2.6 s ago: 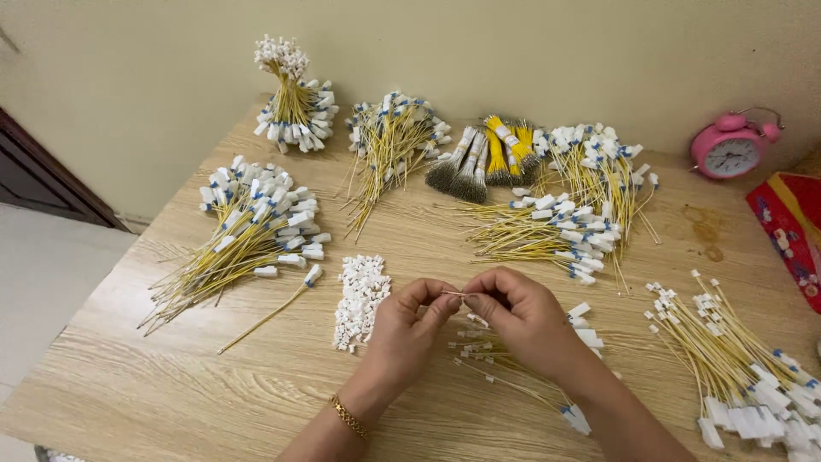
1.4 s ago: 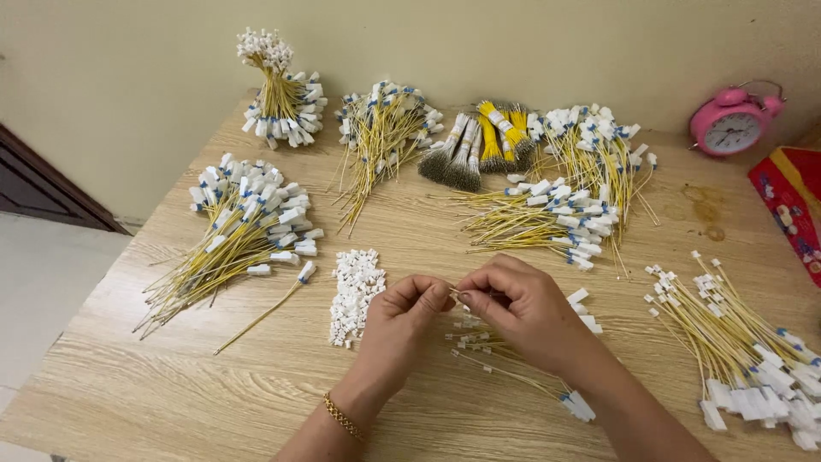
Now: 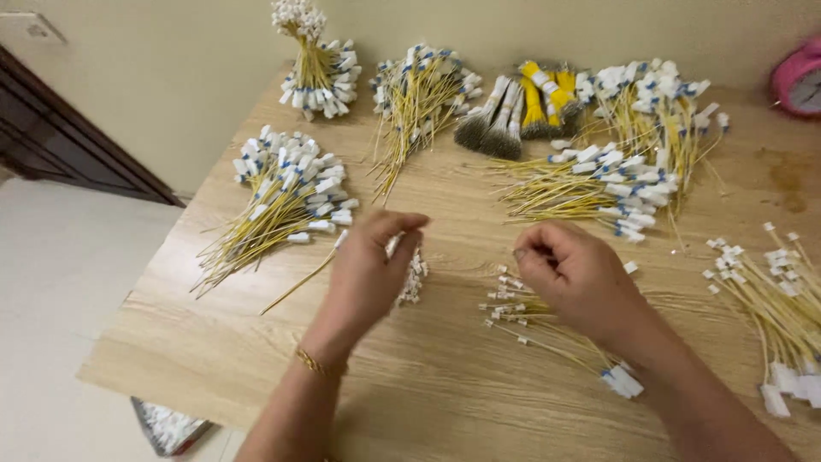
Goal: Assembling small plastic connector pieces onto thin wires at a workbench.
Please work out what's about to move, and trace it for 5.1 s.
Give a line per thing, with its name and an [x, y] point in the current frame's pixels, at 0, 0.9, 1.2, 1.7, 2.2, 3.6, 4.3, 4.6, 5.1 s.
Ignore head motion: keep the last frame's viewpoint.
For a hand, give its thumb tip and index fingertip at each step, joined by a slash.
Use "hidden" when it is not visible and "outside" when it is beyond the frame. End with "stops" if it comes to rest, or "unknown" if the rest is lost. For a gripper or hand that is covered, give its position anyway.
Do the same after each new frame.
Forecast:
yellow wire with white and blue plug: [552, 263] [537, 263] [536, 266] [541, 268] [537, 270] [507, 267] [563, 287] [557, 291] [571, 289]
small white plastic connector: hidden hidden hidden [484, 255] [487, 263] [496, 265] [511, 270] hidden hidden
left hand: [419, 237]/[429, 227] [419, 257]/[421, 244] [445, 259]/[440, 256] [480, 262]/[486, 247] [477, 262]/[487, 251] [485, 268]/[492, 261] [504, 291]/[511, 279] [495, 293]/[508, 278] [511, 276]/[505, 232]
right hand: [517, 263]/[518, 263] [510, 270]/[512, 273] [506, 275]/[512, 278] [516, 274]/[516, 282] [510, 276]/[517, 282] [513, 273]/[509, 279] [622, 240]/[631, 221] [630, 240]/[641, 210] [637, 215]/[644, 206]

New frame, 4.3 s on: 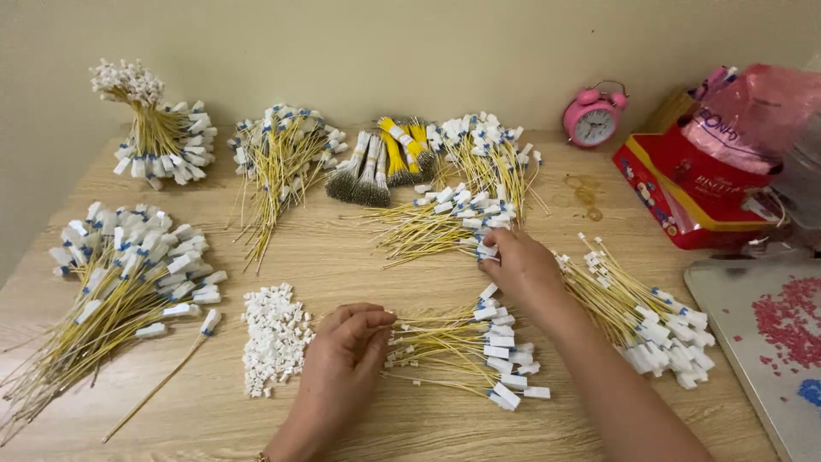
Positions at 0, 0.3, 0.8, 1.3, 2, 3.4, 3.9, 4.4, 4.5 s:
yellow wire with white and blue plug: hidden [443, 257] [436, 249] [414, 291] [360, 316] [411, 307] stops
left hand: [386, 337]/[392, 324] [379, 341]/[389, 323] [381, 326]/[367, 285] [356, 320]/[367, 318] [363, 329]/[370, 323] [323, 339]/[318, 322] [317, 318]/[312, 317] [361, 321]/[362, 302] [362, 324]/[363, 309]
right hand: [484, 264]/[489, 245] [489, 264]/[493, 235] [483, 244]/[487, 235] [464, 274]/[466, 273] [378, 318]/[373, 320] [389, 315]/[387, 317] [388, 323]/[388, 321] [396, 318]/[394, 328] [395, 320]/[394, 325]

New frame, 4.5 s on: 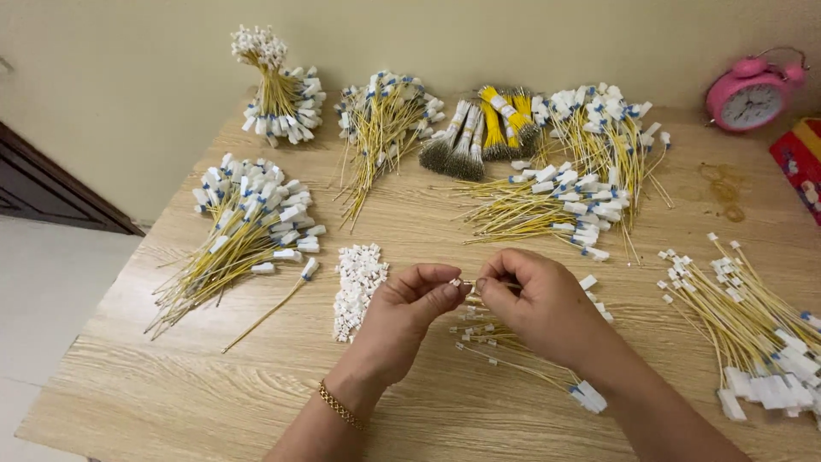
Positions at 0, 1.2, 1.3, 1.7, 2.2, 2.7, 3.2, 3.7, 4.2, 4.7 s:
yellow wire with white and blue plug: [505, 284] [495, 294] [494, 295] [524, 307] hidden hidden hidden hidden hidden hidden
yellow wire with white and blue plug: hidden hidden hidden hidden [565, 204] [498, 278] [452, 286] [449, 284] [458, 289] [450, 284]
left hand: [452, 292]/[454, 277] [461, 302]/[464, 292] [458, 303]/[463, 294] [468, 313]/[481, 291] [465, 299]/[466, 274] [486, 298]/[490, 296] [446, 291]/[451, 295] [444, 294]/[452, 287] [438, 289]/[443, 286] [438, 291]/[445, 284]
right hand: [486, 292]/[484, 298] [473, 301]/[478, 304] [477, 301]/[482, 304] [605, 254]/[603, 251] [613, 206]/[609, 188] [525, 290]/[511, 262] [461, 294]/[457, 289] [467, 291]/[463, 292] [458, 303]/[451, 294] [461, 289]/[455, 291]

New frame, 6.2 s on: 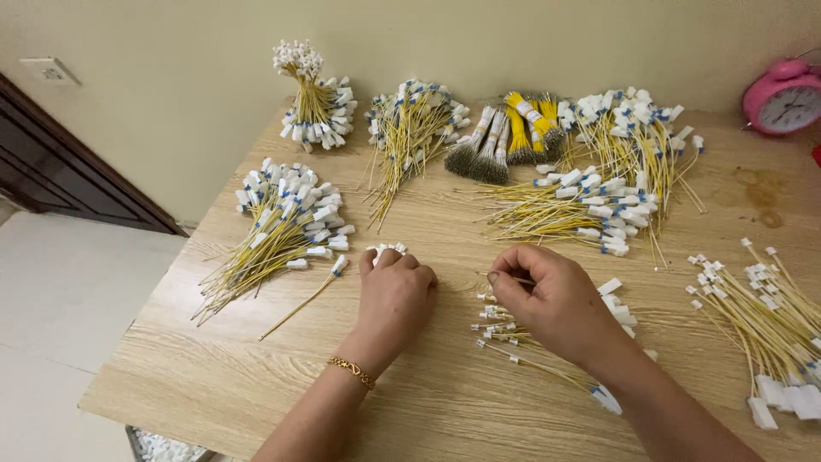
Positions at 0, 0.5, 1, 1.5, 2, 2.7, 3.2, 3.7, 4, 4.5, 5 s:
yellow wire with white and blue plug: [521, 280] [518, 285] [518, 287] [519, 289] [520, 294] [520, 297] [492, 293] [483, 285] [483, 288] [486, 291] [493, 289]
small white plastic connector: hidden [469, 275] [475, 285] [480, 288] [480, 290] [481, 295] [477, 292] stops
left hand: [431, 284]/[430, 286] [457, 278]/[469, 264] [462, 286]/[473, 274] [469, 294]/[480, 282] [475, 296]/[476, 277] [475, 298]/[478, 277] [470, 295]/[472, 274] [459, 286]/[469, 276] [464, 290]/[471, 280] stops
right hand: [497, 287]/[495, 287] [497, 291]/[494, 296] [494, 287]/[498, 297] [501, 299]/[502, 304] [499, 300]/[505, 308] [500, 304]/[506, 309] [497, 299]/[497, 305] [491, 296]/[492, 295] [491, 295]/[493, 294] [495, 302]/[492, 305] [492, 298]/[489, 302]

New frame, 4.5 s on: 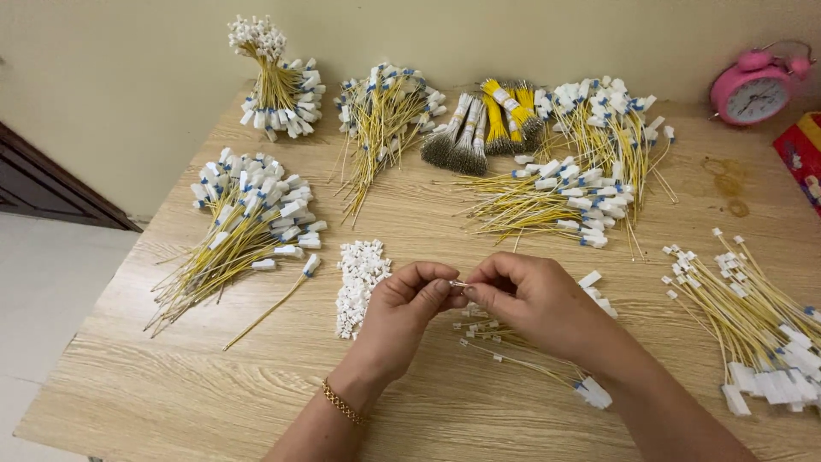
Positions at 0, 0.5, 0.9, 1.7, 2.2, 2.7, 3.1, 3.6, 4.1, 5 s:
yellow wire with white and blue plug: [467, 285] [473, 283] [463, 276] [470, 286] [473, 287] [475, 284] [480, 284] [534, 299] hidden hidden
yellow wire with white and blue plug: hidden hidden hidden hidden hidden hidden hidden hidden [549, 215] [481, 266]
left hand: [446, 287]/[455, 277] [448, 283]/[456, 275] [446, 284]/[453, 273] [443, 287]/[452, 276] [449, 289]/[458, 278] [449, 291]/[456, 280] [453, 293]/[461, 286] [480, 302]/[490, 296] [473, 280]/[471, 245] [463, 281]/[468, 284]
right hand: [476, 296]/[473, 299] [473, 293]/[471, 297] [472, 282]/[468, 270] [470, 297]/[475, 293] [472, 298]/[477, 293] [474, 299]/[471, 284] [480, 293]/[477, 295] [574, 241]/[569, 251] [610, 220]/[605, 223] [503, 268]/[499, 260]

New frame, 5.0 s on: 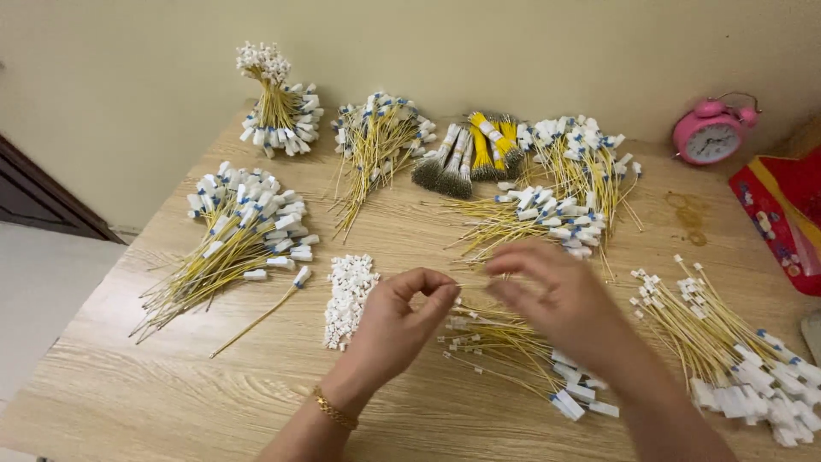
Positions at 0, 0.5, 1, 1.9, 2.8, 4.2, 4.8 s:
yellow wire with white and blue plug: [472, 281] [461, 288] [458, 293] [472, 280] [494, 297] [493, 304] [470, 296]
left hand: [455, 295]/[459, 298] [450, 299]/[458, 291] [446, 295]/[448, 308] [381, 268]/[376, 267] [448, 292]/[459, 288] stops
right hand: [493, 283]/[489, 276] [469, 294]/[464, 300] [469, 302]/[461, 300] [477, 293]/[472, 291] [479, 306]/[474, 308] [475, 309]/[473, 314] [482, 303]/[477, 303]

